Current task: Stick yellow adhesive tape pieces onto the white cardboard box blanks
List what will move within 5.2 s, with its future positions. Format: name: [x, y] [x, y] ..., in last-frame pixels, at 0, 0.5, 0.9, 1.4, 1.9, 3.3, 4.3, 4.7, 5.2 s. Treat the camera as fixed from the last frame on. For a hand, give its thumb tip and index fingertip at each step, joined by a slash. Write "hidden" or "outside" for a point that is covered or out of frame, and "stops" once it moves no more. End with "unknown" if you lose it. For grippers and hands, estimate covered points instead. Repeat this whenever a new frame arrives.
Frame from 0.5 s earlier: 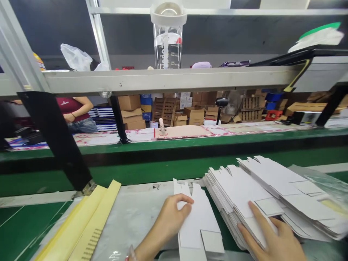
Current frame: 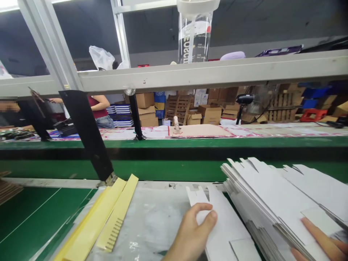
small stack of white box blanks: [223, 228] [156, 230] [146, 243] [143, 243] [162, 243] [144, 239] stops
large pile of white box blanks: [270, 221] [263, 224] stops
yellow sticker backing strip: [119, 212] [119, 212] [119, 212] [119, 212] [119, 212] [160, 181] [149, 183] stops
left hand: [212, 211]/[212, 207] [142, 253]/[147, 209] outside/[113, 214] [123, 255]/[114, 221] [103, 207]/[105, 212] [158, 203]/[161, 184] [155, 224]/[150, 183] stops

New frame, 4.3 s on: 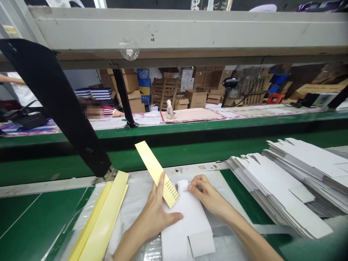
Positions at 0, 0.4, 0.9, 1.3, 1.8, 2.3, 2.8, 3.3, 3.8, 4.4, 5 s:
yellow sticker backing strip: [157, 173] [157, 173] [158, 173] [159, 176] [142, 174] [141, 179] [150, 182] [138, 178] [137, 181] stops
white cardboard box blank: [186, 223] [186, 223] [186, 223] [186, 223] [172, 230] [198, 221] [225, 212] stops
left hand: [178, 213]/[162, 172] [179, 213]/[163, 172] [178, 213]/[163, 172] [178, 212]/[165, 174] [154, 188]/[148, 168] [152, 201]/[145, 176] [164, 215]/[157, 185] [153, 199]/[146, 179] [163, 210]/[144, 178] [163, 211]/[145, 178] [163, 208]/[144, 178]
right hand: [190, 184]/[192, 192] [189, 184]/[191, 192] [190, 186]/[191, 188] [186, 186]/[189, 187] [184, 206]/[187, 207] unknown

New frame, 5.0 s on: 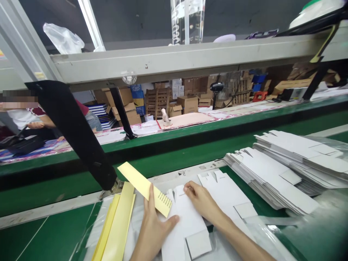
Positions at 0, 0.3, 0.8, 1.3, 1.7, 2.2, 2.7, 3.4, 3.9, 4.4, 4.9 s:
yellow sticker backing strip: [145, 188] [144, 188] [147, 186] [154, 187] [153, 187] [153, 188] [154, 189] [156, 189] [147, 187] [155, 188] [155, 189]
white cardboard box blank: [184, 225] [183, 224] [227, 204] [232, 205] [232, 205] [232, 205] [232, 205] [232, 205] [232, 205] hidden hidden
white cardboard box blank: hidden hidden [184, 225] [184, 225] [184, 225] [184, 225] [184, 225] [184, 225] [190, 225] [232, 205] [232, 205]
left hand: [172, 209]/[151, 184] [159, 195]/[149, 183] [165, 201]/[151, 182] [173, 212]/[160, 185] [171, 208]/[159, 185] [171, 208]/[158, 187] [171, 209]/[159, 187] [171, 211]/[161, 186] [167, 203]/[152, 183] [174, 211]/[160, 185] [172, 209]/[160, 185]
right hand: [187, 186]/[186, 189] [186, 194]/[190, 188] [221, 170]/[219, 168] [171, 195]/[173, 200] [175, 190]/[177, 195] [180, 189]/[185, 196] [181, 189]/[184, 196] [178, 191]/[182, 190] [192, 187]/[192, 183] [188, 191]/[187, 193] [180, 189]/[181, 196]

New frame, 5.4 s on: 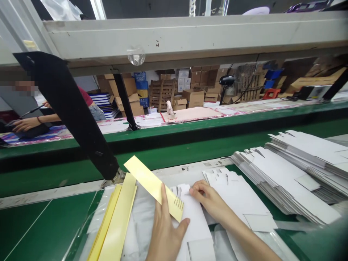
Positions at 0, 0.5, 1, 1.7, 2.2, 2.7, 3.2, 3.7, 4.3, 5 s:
yellow sticker backing strip: [154, 188] [153, 189] [153, 189] [154, 190] [155, 189] [150, 183] [161, 184] [154, 181] [150, 188] [151, 188]
white cardboard box blank: [190, 225] [190, 225] [190, 225] [190, 225] [191, 226] [237, 208] stops
left hand: [181, 215]/[161, 185] [182, 214]/[159, 186] [181, 214]/[160, 187] [181, 214]/[161, 187] [183, 214]/[160, 186] [172, 199]/[156, 179] [182, 213]/[167, 183] [183, 215]/[162, 183] [182, 215]/[158, 186] [182, 215]/[158, 186]
right hand: [191, 188]/[195, 197] [190, 187]/[193, 196] [189, 188]/[192, 197] [190, 188]/[191, 187] [194, 188]/[191, 191] [234, 168]/[228, 167] [184, 203]/[185, 209] [192, 185]/[199, 193] [189, 189]/[193, 199] [189, 189]/[193, 199]

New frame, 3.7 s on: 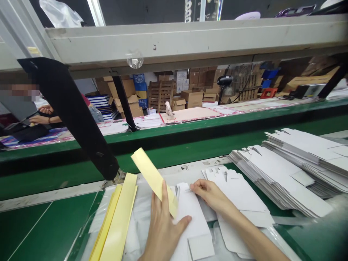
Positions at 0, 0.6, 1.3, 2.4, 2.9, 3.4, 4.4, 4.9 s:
yellow sticker backing strip: [154, 181] [150, 187] [151, 187] [153, 186] [158, 184] [146, 183] [150, 185] [151, 187]
white cardboard box blank: [189, 224] [189, 224] [189, 224] [217, 209] [239, 206] stops
left hand: [182, 212]/[162, 182] [182, 212]/[158, 185] [182, 213]/[158, 185] [164, 192]/[156, 179] [180, 211]/[164, 181] [173, 204]/[153, 181] [176, 207]/[155, 182] [176, 207]/[157, 183]
right hand: [191, 183]/[198, 191] [188, 187]/[192, 197] [188, 187]/[192, 197] [223, 166]/[220, 169] [180, 203]/[181, 208] [186, 181]/[192, 190] [185, 187]/[187, 195] [183, 187]/[189, 185]

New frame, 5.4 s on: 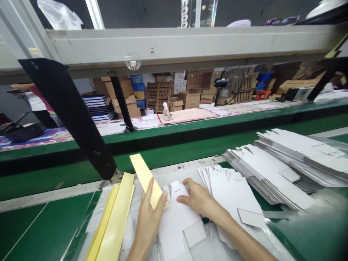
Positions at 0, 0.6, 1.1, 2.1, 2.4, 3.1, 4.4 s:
white cardboard box blank: [180, 220] [231, 204] [232, 199] [232, 199] [232, 199] [232, 199] hidden
white cardboard box blank: hidden [181, 221] [181, 221] [181, 221] [181, 221] [181, 221] [244, 213]
left hand: [164, 192]/[152, 179] [170, 199]/[155, 178] [170, 200]/[156, 177] [172, 205]/[151, 179] [171, 204]/[151, 179] [171, 204]/[152, 179] [151, 187]/[151, 179]
right hand: [179, 199]/[183, 186] [220, 174]/[219, 169] [174, 197]/[174, 201] [179, 185]/[182, 192] [179, 185]/[181, 192] [181, 187]/[182, 189] [252, 194]/[264, 185]

